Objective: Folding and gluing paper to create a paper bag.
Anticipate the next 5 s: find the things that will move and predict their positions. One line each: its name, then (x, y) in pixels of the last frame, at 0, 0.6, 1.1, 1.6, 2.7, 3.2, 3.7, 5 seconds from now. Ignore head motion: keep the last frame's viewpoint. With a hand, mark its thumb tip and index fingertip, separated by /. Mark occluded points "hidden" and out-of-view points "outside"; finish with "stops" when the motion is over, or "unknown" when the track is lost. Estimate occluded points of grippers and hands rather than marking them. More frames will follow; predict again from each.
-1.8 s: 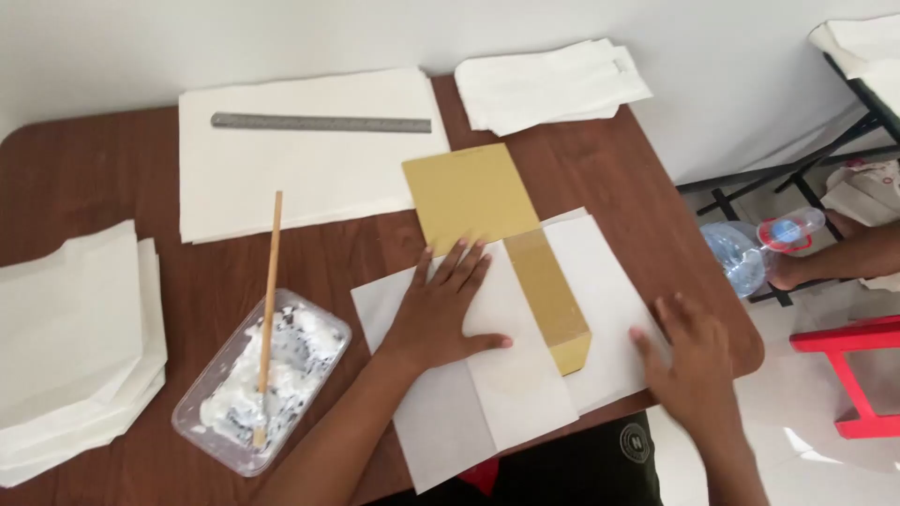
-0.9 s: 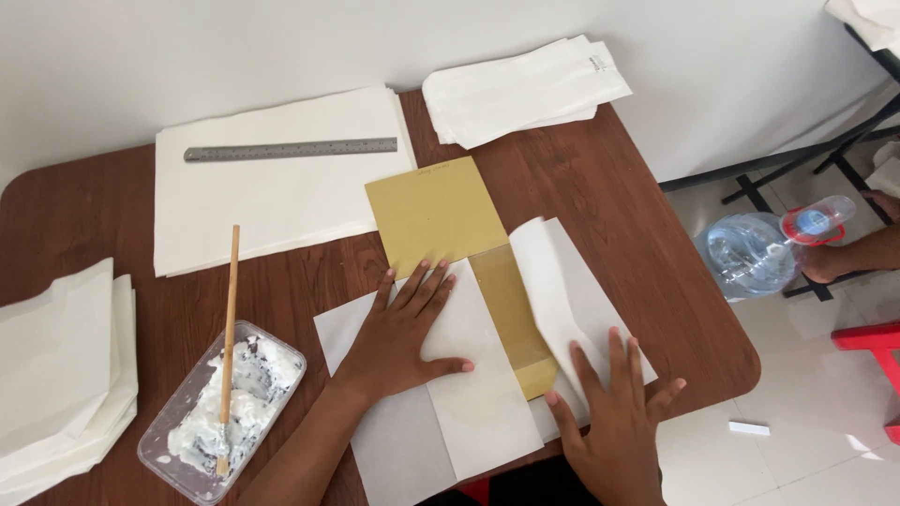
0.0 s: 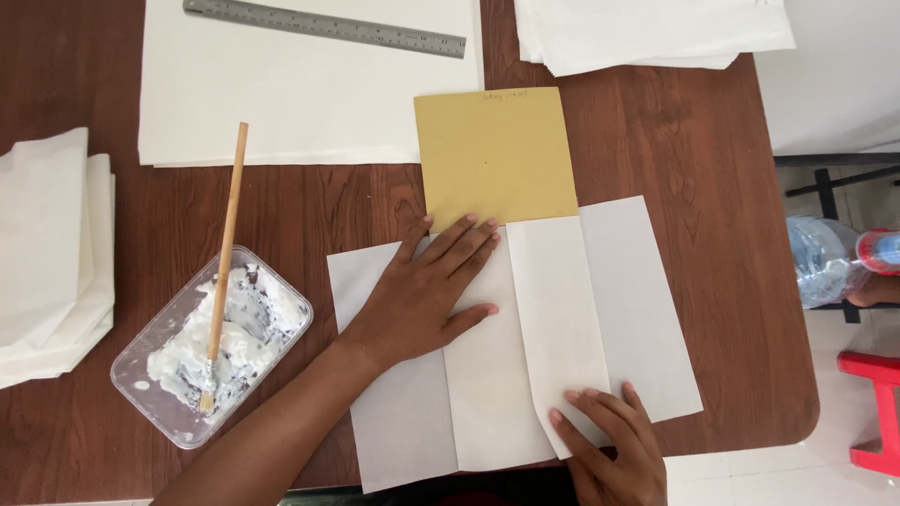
left hand: (496, 306)/(496, 236) (498, 305)/(496, 233) (499, 305)/(497, 233) (499, 304)/(497, 233) (502, 373)/(508, 251) (516, 433)/(524, 282) (515, 434)/(529, 282) (530, 348)/(515, 258)
right hand: (580, 426)/(553, 418) (563, 430)/(545, 414) (552, 435)/(539, 420) (550, 464)/(538, 441) (589, 437)/(597, 434) (577, 438)/(578, 452) (631, 440)/(628, 434) (568, 439)/(557, 448)

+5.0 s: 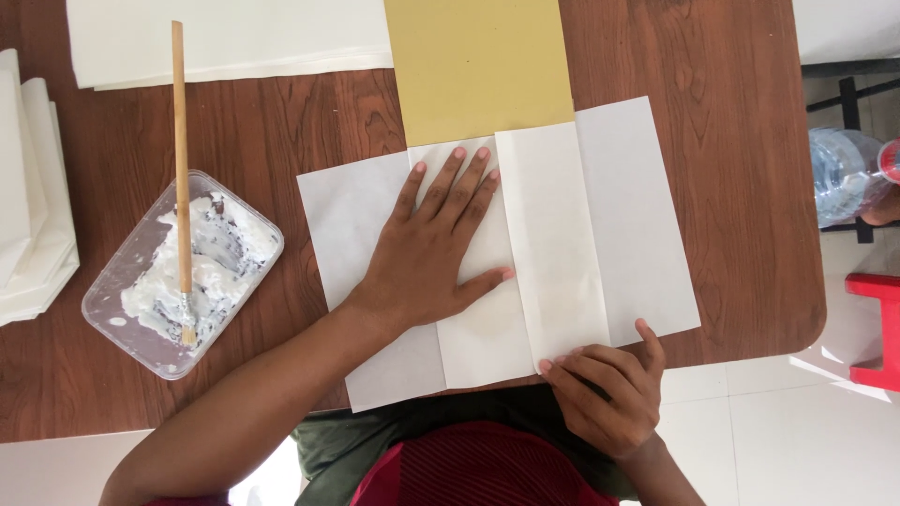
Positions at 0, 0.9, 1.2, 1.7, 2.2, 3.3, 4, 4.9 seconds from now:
left hand: (515, 268)/(496, 172) (520, 287)/(501, 179) (519, 296)/(503, 179) (517, 316)/(509, 184) (516, 320)/(510, 190) (510, 272)/(510, 182) (521, 322)/(529, 194) (520, 322)/(529, 193)
right hand: (556, 357)/(545, 367) (557, 362)/(544, 372) (555, 362)/(543, 370) (550, 366)/(541, 374) (559, 369)/(559, 377) (610, 346)/(602, 308) (578, 366)/(570, 381) (585, 363)/(562, 377)

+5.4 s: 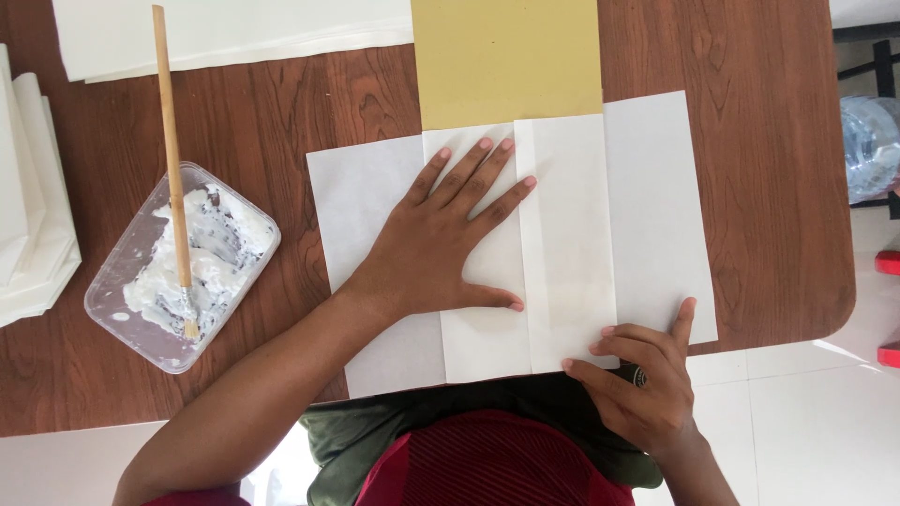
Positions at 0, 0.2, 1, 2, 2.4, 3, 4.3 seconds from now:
left hand: (526, 312)/(533, 177) (527, 312)/(532, 177) (525, 296)/(527, 170) (530, 296)/(535, 169) stops
right hand: (590, 353)/(568, 365) (593, 352)/(569, 367) (655, 327)/(632, 303) (589, 279)/(578, 227) (589, 283)/(577, 230) (564, 370)/(570, 366) (574, 365)/(562, 366)

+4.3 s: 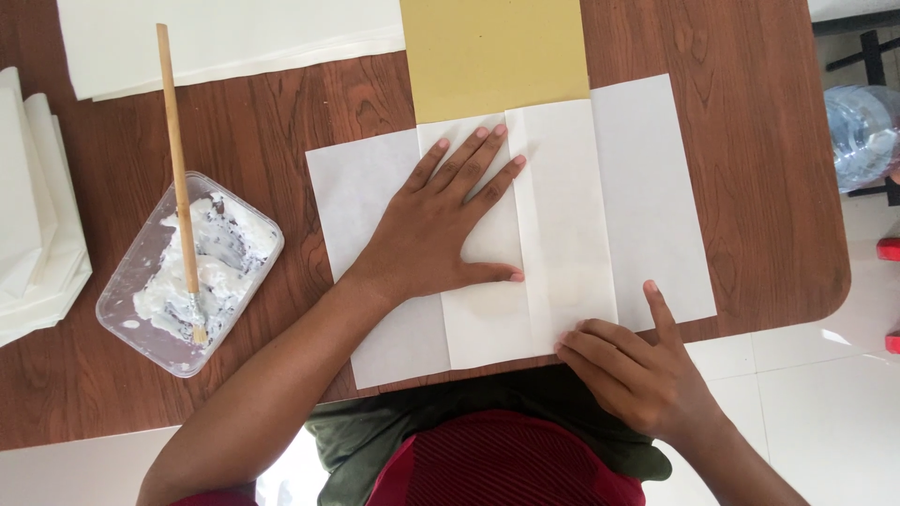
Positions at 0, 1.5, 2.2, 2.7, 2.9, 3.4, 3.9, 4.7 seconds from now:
folded white paper sheet: (517, 235) (516, 243) (514, 245) (520, 244) (516, 244) (516, 241) (516, 261) (512, 272)
left hand: (527, 279)/(523, 156) (519, 285)/(507, 162) (499, 208)/(505, 162) (524, 195)/(520, 108) (524, 196)/(519, 109) (520, 192)/(516, 116) (498, 379)/(501, 309) (469, 326)/(502, 296)
right hand: (573, 351)/(561, 352) (535, 179)/(511, 129) (514, 397)/(519, 303) (510, 423)/(522, 331) (508, 445)/(525, 359) (539, 442)/(549, 381) (594, 369)/(593, 360) (565, 376)/(574, 362)

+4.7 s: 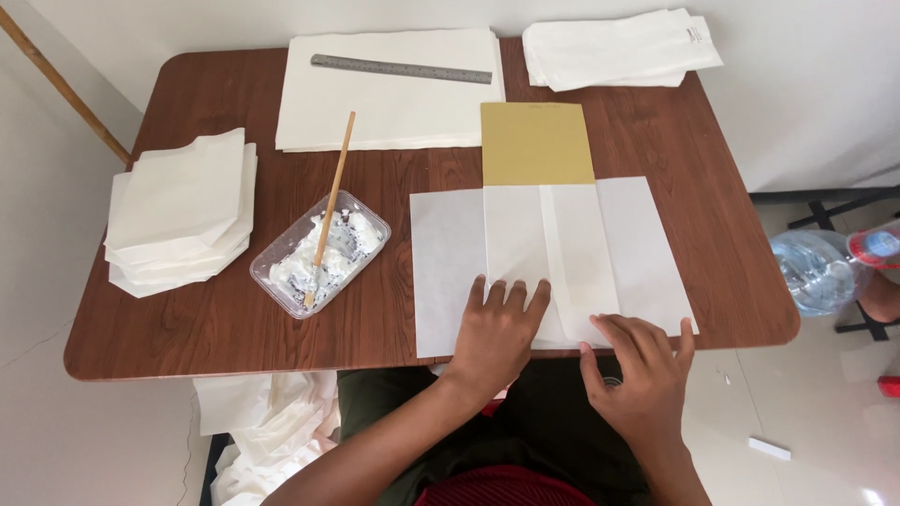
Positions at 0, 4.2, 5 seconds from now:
wooden glue brush: (330, 209) (636, 462) (621, 449)
left hand: (514, 314)/(541, 283) (576, 295)/(573, 298) (570, 297)/(570, 301)
right hand: (588, 339)/(594, 323) (687, 493)/(700, 496) (680, 501)/(668, 492)

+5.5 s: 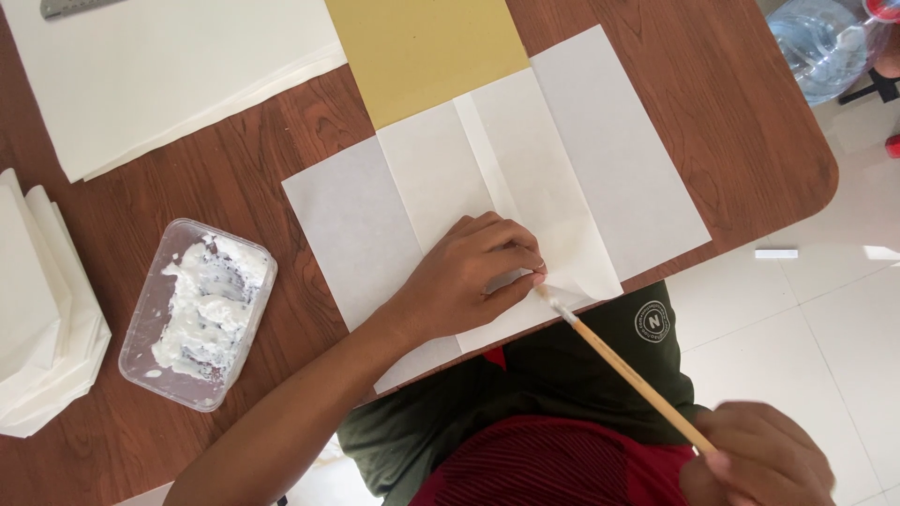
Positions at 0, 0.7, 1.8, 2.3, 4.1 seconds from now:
folded white paper sheet: (498, 214) (497, 212) (499, 210) (500, 211) (513, 202)
wooden glue brush: (640, 382) (654, 395) (657, 388) (663, 385) (453, 137)
left hand: (537, 271)/(539, 276) (537, 273)/(537, 277) (538, 272)/(538, 277) (540, 273)/(539, 277) (570, 289)/(564, 231)
right hand: (727, 457)/(708, 448) (719, 429)/(739, 454) (741, 431)/(740, 439) (733, 427)/(758, 434) (569, 87)/(547, 70)

